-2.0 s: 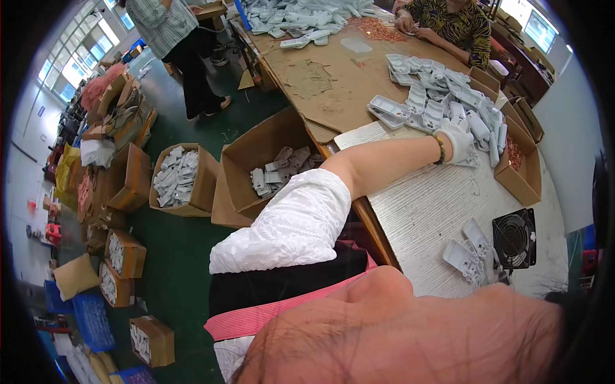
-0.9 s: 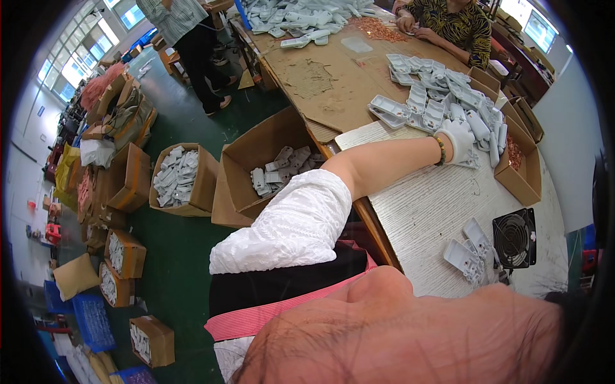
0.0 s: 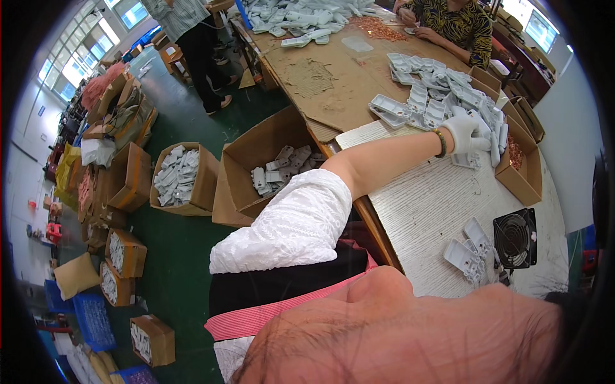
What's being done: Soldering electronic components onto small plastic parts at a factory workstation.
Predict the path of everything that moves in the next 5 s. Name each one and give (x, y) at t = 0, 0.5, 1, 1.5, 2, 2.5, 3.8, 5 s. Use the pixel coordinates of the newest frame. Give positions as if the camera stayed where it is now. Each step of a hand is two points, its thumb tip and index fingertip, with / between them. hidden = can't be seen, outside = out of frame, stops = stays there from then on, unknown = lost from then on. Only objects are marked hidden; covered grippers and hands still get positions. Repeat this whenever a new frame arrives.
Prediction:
gray plastic housing: hidden (479, 129) (480, 157) (502, 243) stops
gray plastic housing: (466, 160) (466, 160) (466, 160) (466, 160) (466, 160) (466, 160) (471, 160) (487, 238)
left hand: (485, 150)/(470, 143) (480, 126)/(468, 125) (474, 150)/(481, 140) (472, 221)/(474, 220) (473, 220)/(475, 219) (473, 220)/(474, 219) (468, 167)/(468, 155) (465, 231)/(467, 223)
right hand: (511, 287)/(507, 277) (510, 285)/(503, 277) (507, 289)/(503, 279) (503, 289)/(502, 279) (496, 284)/(495, 276) unknown

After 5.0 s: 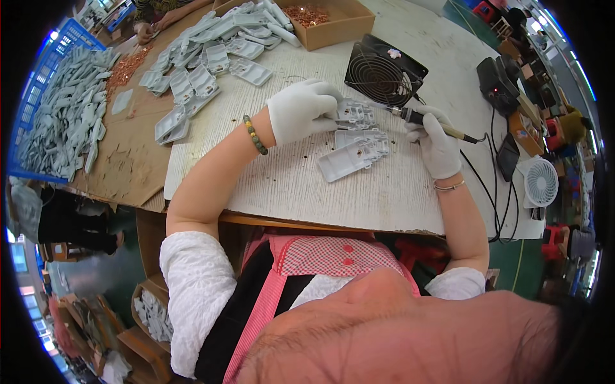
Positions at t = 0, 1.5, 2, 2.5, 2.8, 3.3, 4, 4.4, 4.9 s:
soldering iron: (432, 124) (427, 130) (429, 130) (432, 111) (427, 99) stops
stack of gray plastic housings: (352, 156) (352, 156) (352, 156) (352, 156) (368, 151) (368, 149) (366, 150) stops
left hand: (331, 123)/(324, 116) (334, 127)/(329, 122) (338, 127)/(334, 121) (358, 157)/(368, 117) (356, 165)/(370, 131) (350, 148)/(360, 129) (353, 149)/(366, 135) (350, 153)/(360, 137) (350, 152)/(360, 132)
right hand: (427, 118)/(417, 110) (416, 125)/(407, 120) (418, 126)/(409, 120) (445, 111)/(427, 105) (440, 110)/(430, 100) (448, 107)/(434, 100) stops

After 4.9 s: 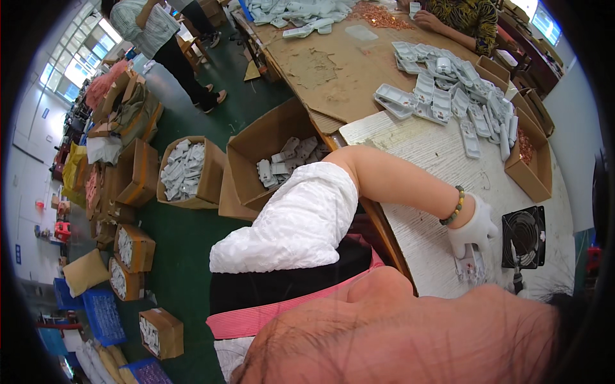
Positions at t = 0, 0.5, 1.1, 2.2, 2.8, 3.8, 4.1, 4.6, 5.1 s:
soldering iron: (518, 278) (516, 274) (515, 273) hidden hidden hidden hidden hidden (508, 292)
stack of gray plastic housings: (469, 263) (453, 235) (301, 137) hidden hidden hidden hidden hidden hidden
left hand: (458, 256)/(474, 252) (437, 231)/(451, 220) (304, 131)/(306, 119) (434, 147)/(444, 126) (458, 120)/(456, 90) (464, 124)/(455, 108) (472, 133)/(470, 120) (453, 126)/(452, 122) (457, 114)/(458, 112)

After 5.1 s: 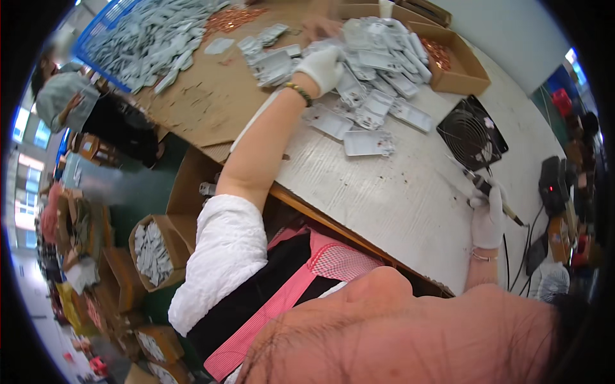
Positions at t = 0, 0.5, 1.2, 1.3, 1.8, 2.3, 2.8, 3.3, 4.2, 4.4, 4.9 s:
gray plastic housing: (368, 144) (368, 144) (437, 163) (437, 162) (435, 162) (435, 163) (436, 166) (429, 184) stops
gray plastic housing: (411, 115) (412, 117) (416, 116) (416, 116) (416, 116) (416, 116) (416, 116) (423, 127) (427, 140) (429, 143) (433, 151)
left hand: (338, 62)/(339, 59) (396, 97)/(402, 93) (418, 143)/(415, 137) (418, 143)/(416, 137) (418, 143)/(417, 137) (418, 146)/(418, 139) (422, 148)/(420, 141) (413, 145)/(417, 136) (421, 166)/(416, 141) (417, 161)/(414, 141) (416, 162)/(416, 146)
right hand: (496, 188)/(487, 179) (495, 189)/(483, 177) (481, 189)/(475, 184) (480, 189)/(475, 185) (480, 188)/(475, 184) (480, 189)/(475, 186) (487, 188)/(481, 184) (495, 188)/(485, 181) (498, 184)/(487, 176) stops

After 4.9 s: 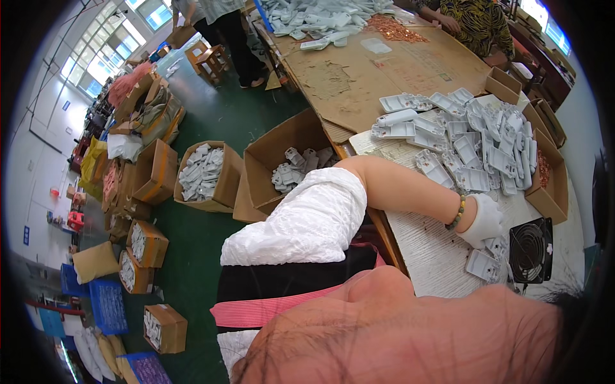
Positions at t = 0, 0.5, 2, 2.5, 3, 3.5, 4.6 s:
right hand: (522, 308)/(518, 297) (522, 308)/(518, 296) (516, 300)/(514, 293) (512, 302)/(510, 296) stops

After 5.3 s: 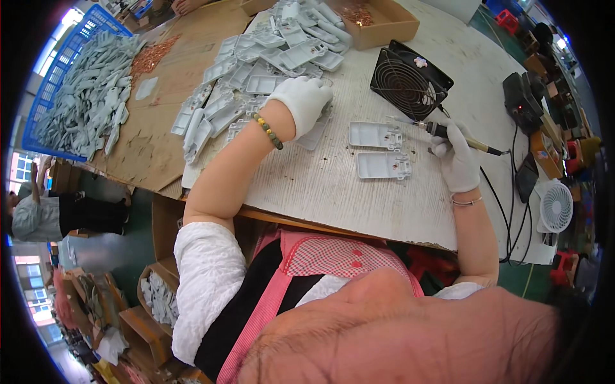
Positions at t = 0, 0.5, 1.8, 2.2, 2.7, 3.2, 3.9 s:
gray plastic housing: (313, 130) (333, 98) (379, 132) (379, 132) (380, 132) (380, 132) (385, 134)
left hand: (316, 109)/(323, 99) (332, 102)/(333, 85) (355, 147)/(354, 137) (356, 146)/(354, 138) stops
right hand: (452, 126)/(443, 124) (454, 128)/(445, 125) (441, 133)/(433, 130) stops

